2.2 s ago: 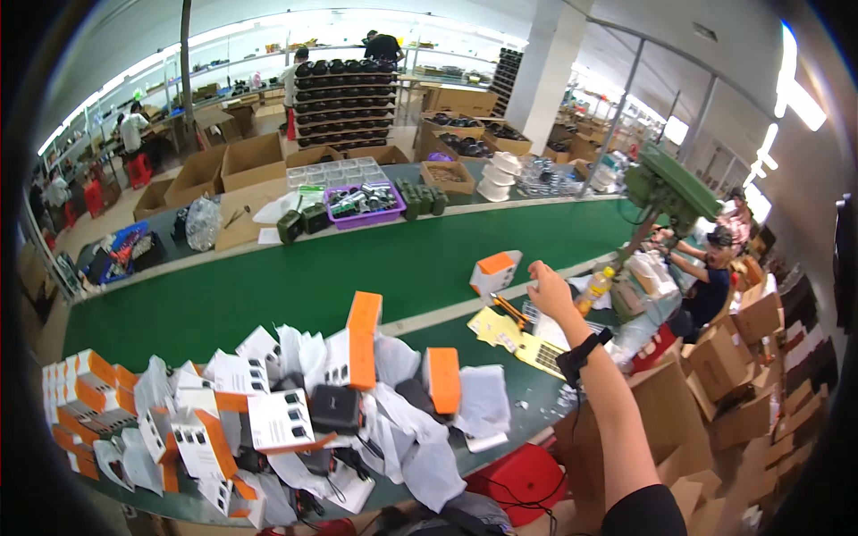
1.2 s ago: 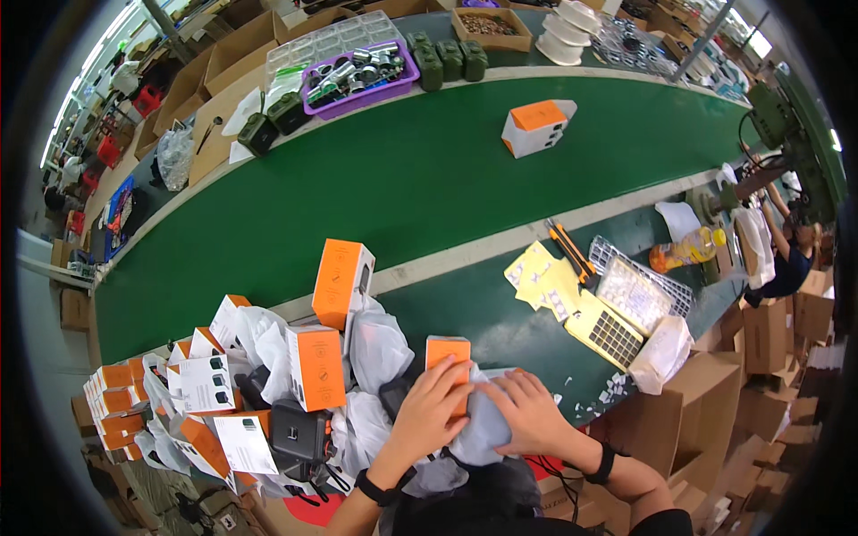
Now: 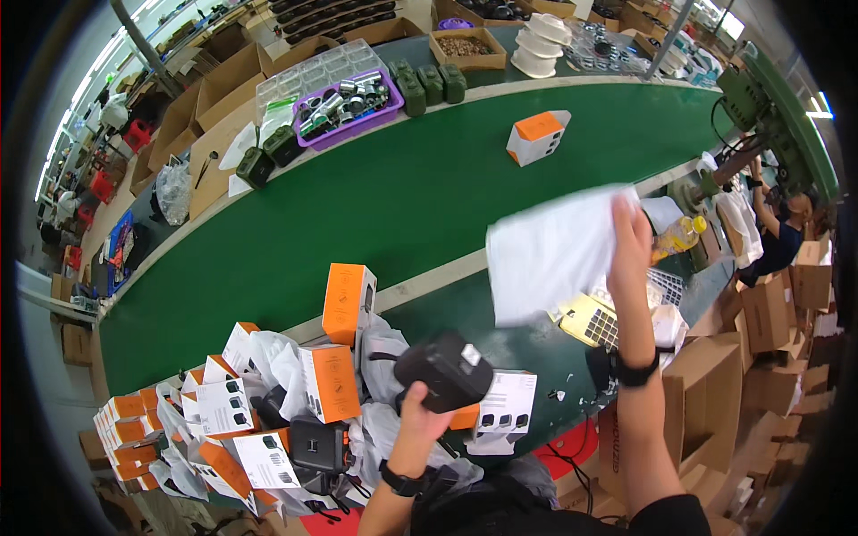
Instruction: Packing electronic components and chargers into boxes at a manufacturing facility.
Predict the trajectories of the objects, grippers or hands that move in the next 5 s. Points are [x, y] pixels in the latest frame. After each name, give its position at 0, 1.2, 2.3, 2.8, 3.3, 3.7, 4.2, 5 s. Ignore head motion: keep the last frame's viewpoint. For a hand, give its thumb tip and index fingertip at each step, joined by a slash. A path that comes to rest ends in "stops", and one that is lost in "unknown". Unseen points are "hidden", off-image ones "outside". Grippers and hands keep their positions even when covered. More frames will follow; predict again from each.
black portable speaker: [444, 371] [530, 131] [590, 110] stops
white foam bag: [556, 252] [557, 168] [621, 145] stops
orange and white product box: [504, 403] [504, 403] [492, 419] [562, 297] [528, 136] [529, 110] [554, 142] [579, 130]
orange and white product box: [464, 417] [464, 417] [464, 417] [464, 417] [464, 417] [461, 264] [464, 254] [454, 279]
left hand: [417, 387]/[439, 353] [465, 337]/[468, 323] unknown
right hand: [615, 200]/[598, 208] [519, 181]/[545, 167] [505, 451]/[490, 393] [564, 340]/[591, 252] [543, 179]/[523, 131] [539, 145]/[522, 118] [550, 154]/[576, 131] [499, 276]/[496, 271]

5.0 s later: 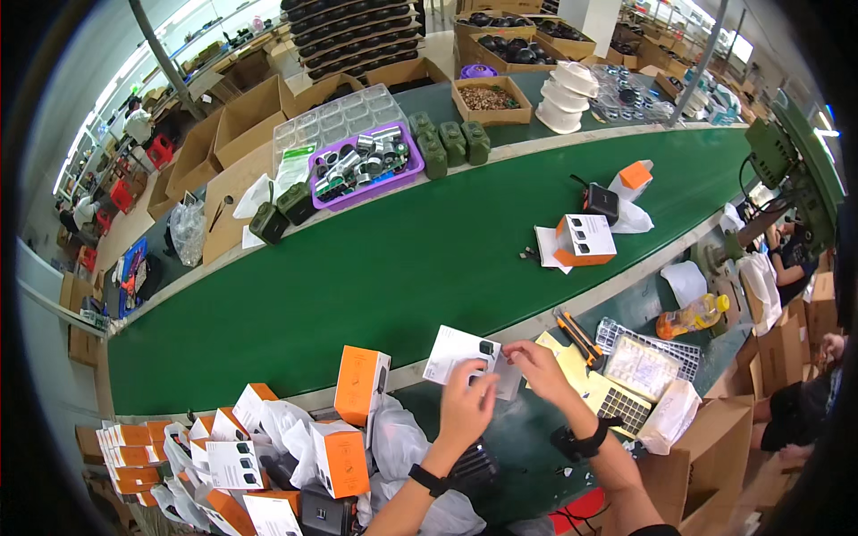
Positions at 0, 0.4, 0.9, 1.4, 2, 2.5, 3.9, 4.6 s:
orange and white product box: [463, 359] [472, 352] [482, 243] [494, 246] [582, 186] [485, 239] [490, 243] [539, 224]
black portable speaker: [472, 464] [472, 464] [472, 464] [465, 449] [532, 382] [524, 386] [521, 396] [509, 387]
white instruction booklet: hidden hidden hidden hidden hidden [496, 255] [568, 250] [585, 236]
left hand: [487, 388]/[485, 378] [453, 355]/[436, 346] [478, 270]/[463, 240] [468, 272]/[453, 249] [477, 251]/[466, 236] [389, 232]/[413, 229] [423, 258]/[417, 257] [461, 361]/[465, 356]
right hand: [508, 359]/[505, 352] [493, 355]/[491, 341] [500, 444]/[487, 403] [470, 467]/[464, 424] [521, 410]/[547, 364] [521, 392]/[534, 361] [541, 281]/[556, 266] [506, 412]/[515, 362]

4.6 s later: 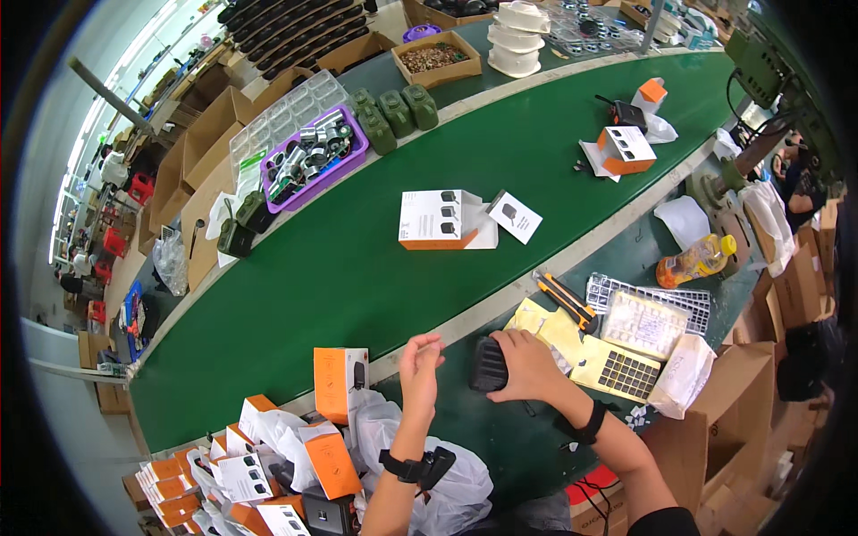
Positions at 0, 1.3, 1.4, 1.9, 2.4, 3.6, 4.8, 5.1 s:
black portable speaker: [491, 364] [498, 301] [499, 320] [494, 344] [522, 322] [567, 241] stops
orange and white product box: [341, 383] [341, 383] [341, 383] [341, 369] [341, 366] [392, 391] [409, 264] [409, 264]
white foam bag: hidden hidden hidden hidden hidden [426, 480] [479, 434] [514, 404]
left hand: [434, 344]/[439, 338] [412, 380]/[395, 358] [418, 372]/[403, 348] [358, 382]/[326, 355] [359, 380]/[331, 349] [365, 402]/[386, 388] [471, 473]/[449, 448] [416, 456]/[377, 439]
right hand: [495, 389]/[497, 335] [490, 328]/[528, 260] [531, 312]/[486, 293] [552, 309]/[450, 336] [527, 318]/[509, 328] [443, 432]/[409, 380] [492, 398]/[501, 404] [527, 373]/[538, 350]

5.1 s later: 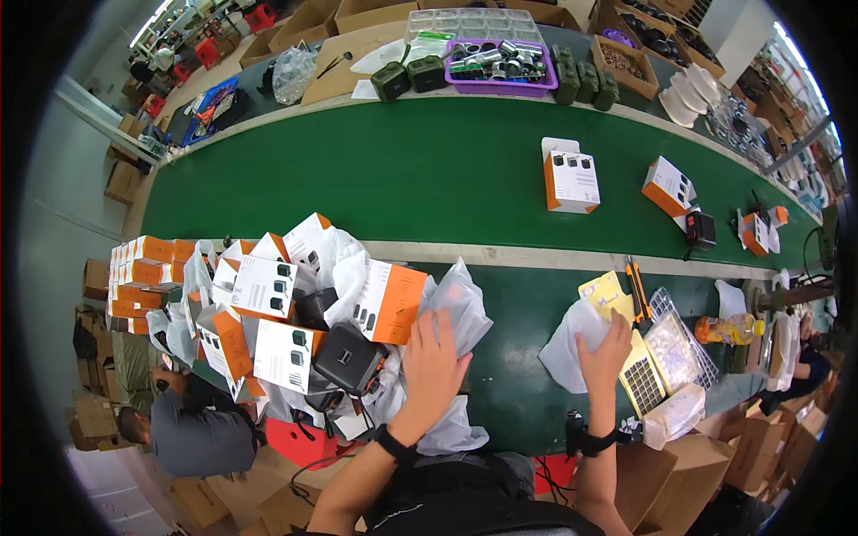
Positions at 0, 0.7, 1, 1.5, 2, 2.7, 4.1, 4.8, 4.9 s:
white foam bag: [574, 346] [594, 329] stops
white foam bag: [457, 307] [482, 328] [488, 344] [636, 323] [591, 334] [592, 329] [592, 329] [612, 337] [605, 349]
black portable speaker: hidden [468, 347] [473, 352] [484, 364] [469, 362] [510, 366] [599, 169] [627, 182] [627, 182]
white foam bag: hidden [529, 343] [529, 343] [529, 343] [529, 343] [529, 343] [517, 341] [564, 286] [618, 181]
black USB cable: hidden hidden hidden [510, 314] [510, 314] [510, 314] [510, 314] [510, 314] [567, 323]
left hand: [461, 352]/[446, 313] [480, 331]/[466, 314] [467, 331]/[481, 323] [453, 342]/[500, 338] [475, 345]/[535, 347] [501, 342]/[529, 347] [505, 381]/[530, 336] [503, 316]/[503, 297] [516, 232]/[510, 202]
right hand: [588, 330]/[608, 314] [523, 320]/[518, 319] [548, 327]/[553, 345] [716, 335]/[706, 310] [640, 335]/[650, 328] [527, 357]/[522, 326] [595, 192]/[606, 168] [566, 369]/[553, 336] [557, 370]/[549, 356]

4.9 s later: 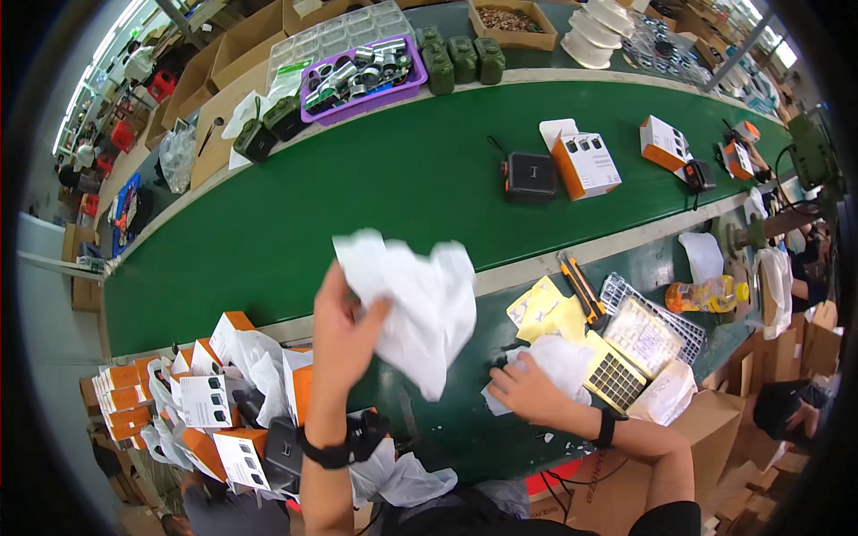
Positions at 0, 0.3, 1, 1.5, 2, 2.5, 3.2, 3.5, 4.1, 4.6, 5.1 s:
orange and white product box: [585, 165] [585, 165] [594, 137] [635, 163] [571, 181] [571, 218] [625, 163] [651, 183] stops
white foam bag: [558, 367] [534, 365] [549, 198] stops
white foam bag: [413, 306] [427, 220] [501, 142] stops
black USB cable: [504, 355] [478, 370] [463, 164] stops
white instruction booklet: hidden hidden hidden hidden hidden hidden [450, 209] [458, 233] stops
orange and white product box: [299, 385] [299, 385] [299, 385] [299, 385] [299, 385] [299, 385] [299, 385] [299, 385] [330, 365] [431, 328] [416, 211]
black portable speaker: [284, 450] [284, 450] [284, 450] [284, 450] [284, 450] [284, 450] [284, 450] [284, 450] [278, 447] [323, 413] [335, 394]
left hand: [393, 299]/[379, 262] [415, 228]/[402, 220] [392, 224]/[390, 217] [420, 233]/[416, 219] [492, 240]/[497, 231] [524, 235]/[531, 218] [486, 275]/[481, 238] [419, 384]/[398, 346] [313, 417]/[290, 403] [357, 421]/[327, 390] [382, 402]/[356, 376]
right hand: [512, 398]/[498, 387] [492, 380]/[490, 375] [569, 168]/[608, 141] [625, 213]/[680, 161] [612, 246]/[622, 165] [583, 294]/[581, 201] [627, 186]/[642, 171] [525, 314]/[520, 294] [341, 343]/[355, 323] [482, 313]/[479, 297] [457, 231]/[471, 173]

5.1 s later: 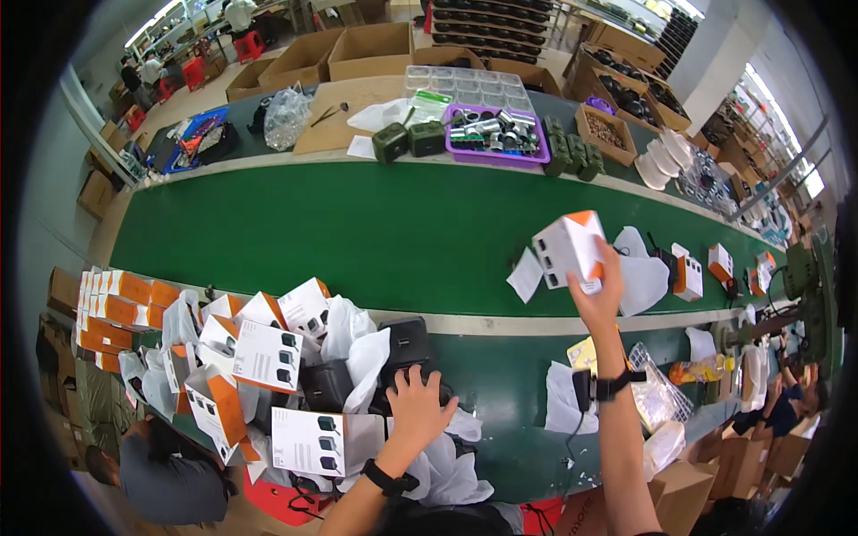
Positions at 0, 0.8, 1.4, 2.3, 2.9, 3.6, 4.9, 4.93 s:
orange and white product box: [570, 251] [628, 263] stops
white instruction booklet: [526, 275] [576, 252] stops
black USB cable: [516, 257] [590, 235] stops
black portable speaker: [418, 383] [424, 382] [437, 375] [521, 393] [506, 389] [509, 369] [531, 264] [531, 264]
white foam bag: [460, 426] [460, 426] [479, 449] [532, 456] [566, 435] [559, 422] [542, 294] [542, 294]
left hand: [453, 402]/[436, 374] [449, 390]/[431, 376] [440, 393]/[424, 363] [516, 398]/[482, 354] [478, 383]/[513, 363] [471, 356]/[518, 351] [507, 288]/[516, 289] [508, 288]/[515, 290]
right hand: [573, 275]/[599, 240] [544, 309]/[562, 288] [477, 427]/[482, 420] [524, 430]/[533, 390] [566, 415]/[575, 402] [581, 402]/[580, 394] [564, 311]/[565, 299] [565, 315]/[567, 302]

